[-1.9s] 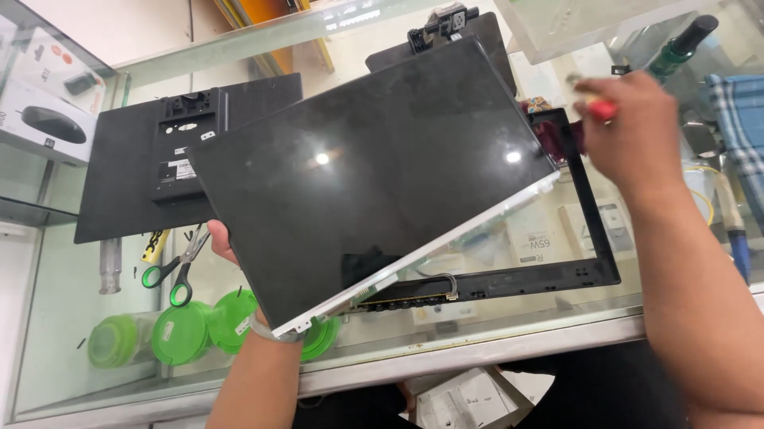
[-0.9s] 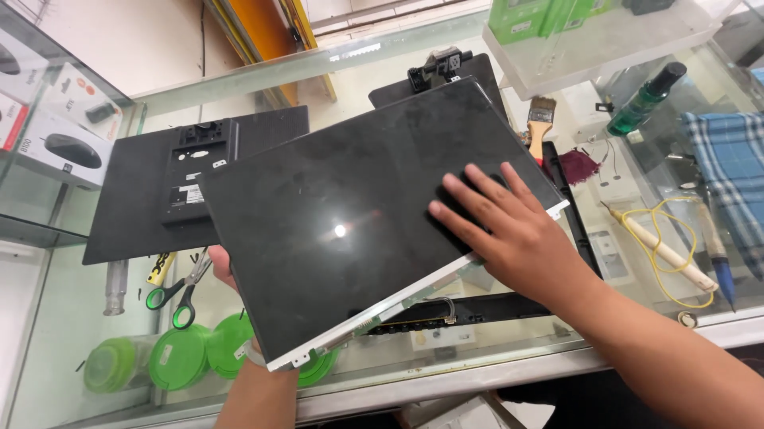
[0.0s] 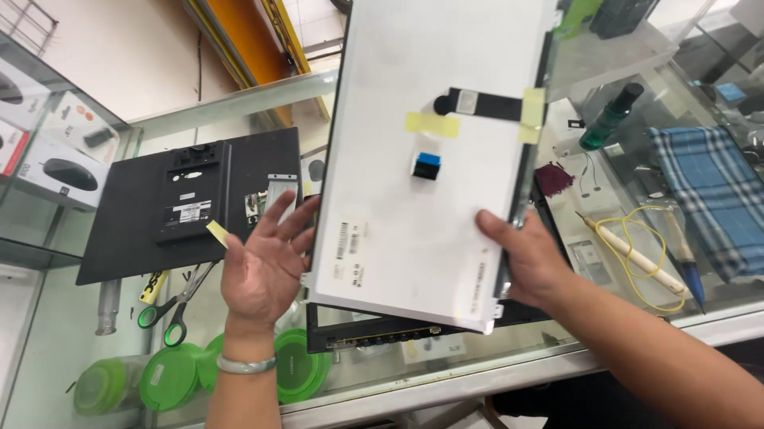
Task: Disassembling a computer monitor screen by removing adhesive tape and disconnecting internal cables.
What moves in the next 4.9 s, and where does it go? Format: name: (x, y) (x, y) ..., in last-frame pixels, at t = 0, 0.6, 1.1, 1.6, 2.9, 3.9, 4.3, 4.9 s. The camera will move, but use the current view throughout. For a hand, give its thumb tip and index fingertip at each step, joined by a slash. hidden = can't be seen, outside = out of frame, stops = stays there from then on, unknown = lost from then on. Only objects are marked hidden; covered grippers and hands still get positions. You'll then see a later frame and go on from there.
LCD screen panel: (430, 149) (455, 140) (400, 193) (393, 212) (412, 233) (393, 226) (388, 222) (394, 228)
flat ribbon cable with tape: (460, 105) (474, 99) (432, 176) (442, 201) (453, 226) (473, 221) (458, 215) (458, 217)
left hand: (227, 237)/(287, 194) (325, 234)/(334, 215) (251, 231)/(270, 208) (270, 221)/(289, 218) (287, 247)/(304, 262) (282, 220)/(299, 237) (283, 209)/(298, 225) (285, 214)/(296, 231)
right hand: (482, 210)/(473, 209) (473, 217)/(449, 206) (667, 133)/(567, 96) (499, 175)/(496, 162) (457, 224)/(466, 224) (474, 213)/(470, 213) (481, 249)/(477, 234) (468, 260)/(470, 258)

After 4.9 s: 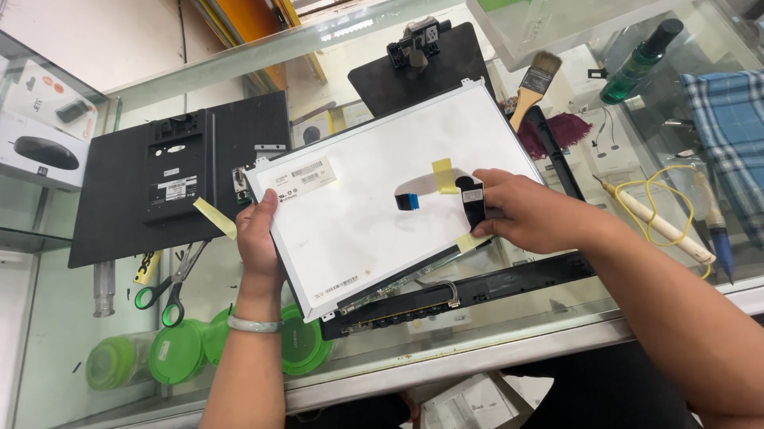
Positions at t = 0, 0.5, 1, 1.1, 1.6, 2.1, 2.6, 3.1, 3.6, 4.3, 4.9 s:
LCD screen panel: (394, 199) (391, 200) (386, 185) (380, 180) (378, 194) (353, 158) (348, 158) (366, 155) (392, 159) (380, 155) (400, 157)
flat ribbon cable with tape: (463, 185) (468, 196) (551, 294) (541, 304) (538, 329) (470, 257) (492, 271) (481, 269) (473, 276) (471, 274) (483, 280)
left hand: (274, 188)/(288, 207) (272, 186)/(287, 203) (244, 194)/(270, 186) (232, 195)/(260, 181) (225, 200)/(248, 205) (175, 218)/(195, 171) (189, 210)/(199, 169) (195, 210)/(208, 167) (208, 213)/(222, 168) (190, 223)/(197, 173) (204, 219)/(209, 169)
right hand: (474, 232)/(476, 229) (480, 230)/(482, 236) (499, 243)/(508, 253) (496, 239)/(502, 252) (529, 232)/(489, 265) (478, 248)/(487, 239) (474, 239)/(455, 221) (464, 238)/(453, 238) (476, 255)/(461, 252) (478, 255)/(465, 253) (492, 257)/(479, 254)

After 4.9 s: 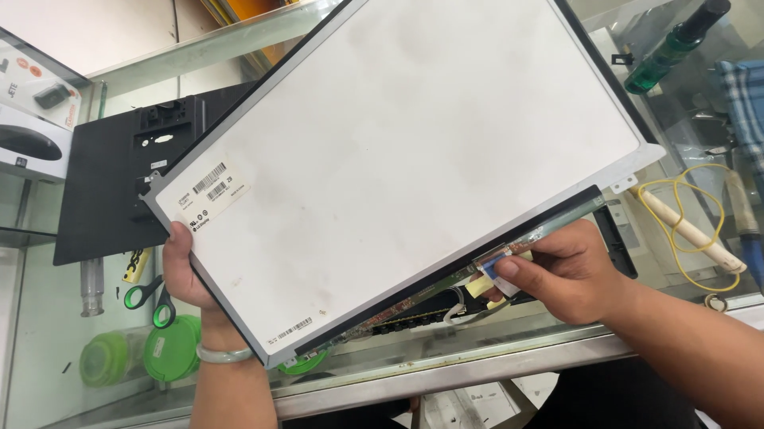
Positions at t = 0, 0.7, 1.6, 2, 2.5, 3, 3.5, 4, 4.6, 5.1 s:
LCD screen panel: (403, 157) (419, 165) (424, 174) (431, 191) (424, 179) (412, 171) (421, 173) (396, 201) (359, 195) (357, 204)
flat ribbon cable with tape: (492, 293) (497, 313) (504, 319) (501, 318) (503, 316) (550, 346) (554, 315) (534, 327) (478, 316) (493, 317)
left hand: (185, 226)/(190, 169) (173, 234)/(192, 173) (187, 225)/(213, 171) (199, 219)/(229, 175) (188, 230)/(214, 176) (200, 216)/(225, 177) (232, 198)/(209, 188) (432, 292)/(450, 234) (379, 233)/(402, 225) (383, 241)/(411, 238)
right hand: (502, 267)/(488, 264) (513, 286)/(515, 297) (519, 290)/(525, 295) (517, 289)/(523, 297) (521, 286)/(515, 293) (509, 259)/(492, 242) (474, 226)/(467, 201) (465, 217)/(447, 242) (522, 158)/(531, 173) (487, 192)/(477, 188)

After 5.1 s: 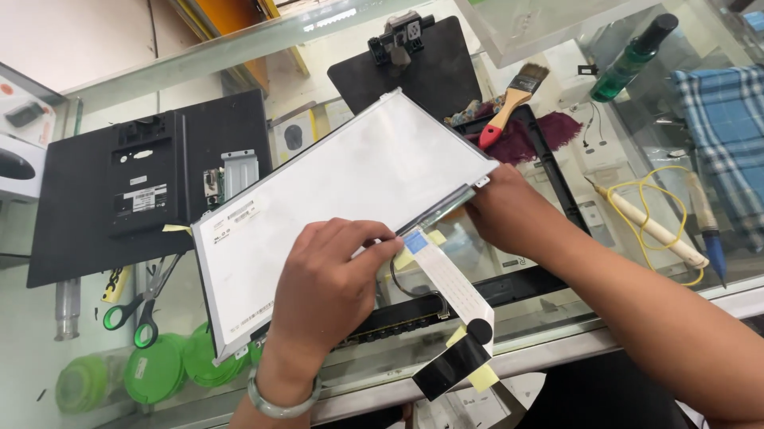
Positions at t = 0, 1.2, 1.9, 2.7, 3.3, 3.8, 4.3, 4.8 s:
LCD screen panel: (340, 214) (353, 218) (353, 217) (356, 214) (372, 219) (370, 219) (379, 221) (378, 222)
flat ribbon cable with tape: (475, 319) (498, 329) (502, 321) (495, 317) (512, 336) (511, 336) (512, 342) (511, 346)
green screwdriver: hidden (533, 140) (483, 200) (480, 193) (482, 193) (474, 196) (473, 205) (512, 139)
left hand: (366, 249)/(394, 245) (401, 262)/(421, 259) (415, 251)/(422, 260) (442, 261)/(433, 268) (459, 271)/(447, 281) (460, 273)/(448, 283) (463, 276)/(452, 286) (446, 283)/(456, 281)
right hand: (467, 199)/(458, 195) (506, 162)/(518, 118) (497, 206)/(493, 195) (489, 190)/(490, 184) (480, 191)/(486, 188) (475, 196)/(489, 198) (466, 197)/(474, 201) (498, 155)/(511, 146)

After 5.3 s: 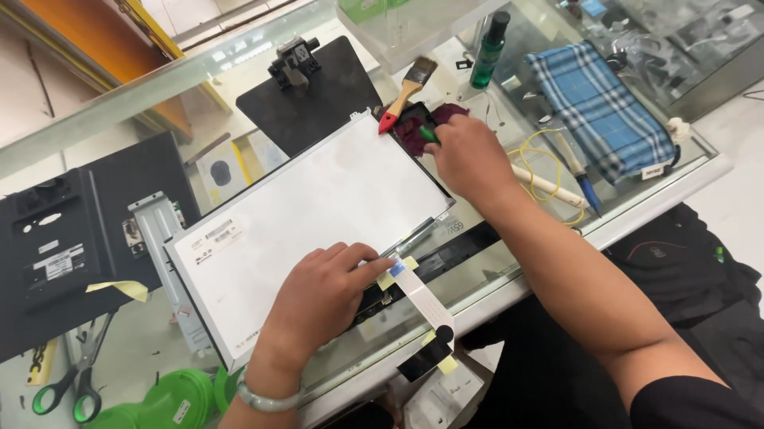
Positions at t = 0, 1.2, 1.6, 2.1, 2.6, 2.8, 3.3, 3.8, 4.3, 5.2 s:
flat ribbon cable with tape: (441, 325) (428, 338) stops
green screwdriver: (432, 137) (442, 161) stops
two-probe tester with yellow wire: (549, 176) (517, 166) (381, 243) (375, 238) (375, 232) (376, 233) (338, 236) (355, 248) (359, 254) (360, 257)
left hand: (356, 279)/(388, 267) (357, 258)/(363, 240) (360, 253)/(361, 239) (351, 238)/(351, 222) (345, 250)/(357, 235) (346, 253)/(354, 233) (304, 257)/(295, 224) (334, 259)/(330, 240) (348, 264)/(342, 246) (349, 268)/(345, 249)
right hand: (428, 146)/(443, 142) (503, 173)/(499, 101) (364, 242)/(355, 195) (393, 222)/(390, 209) (396, 222)/(409, 215) (390, 220)/(401, 216) (376, 193)/(365, 192) (379, 221)/(386, 226) (381, 224)/(381, 231) (381, 231)/(376, 235)

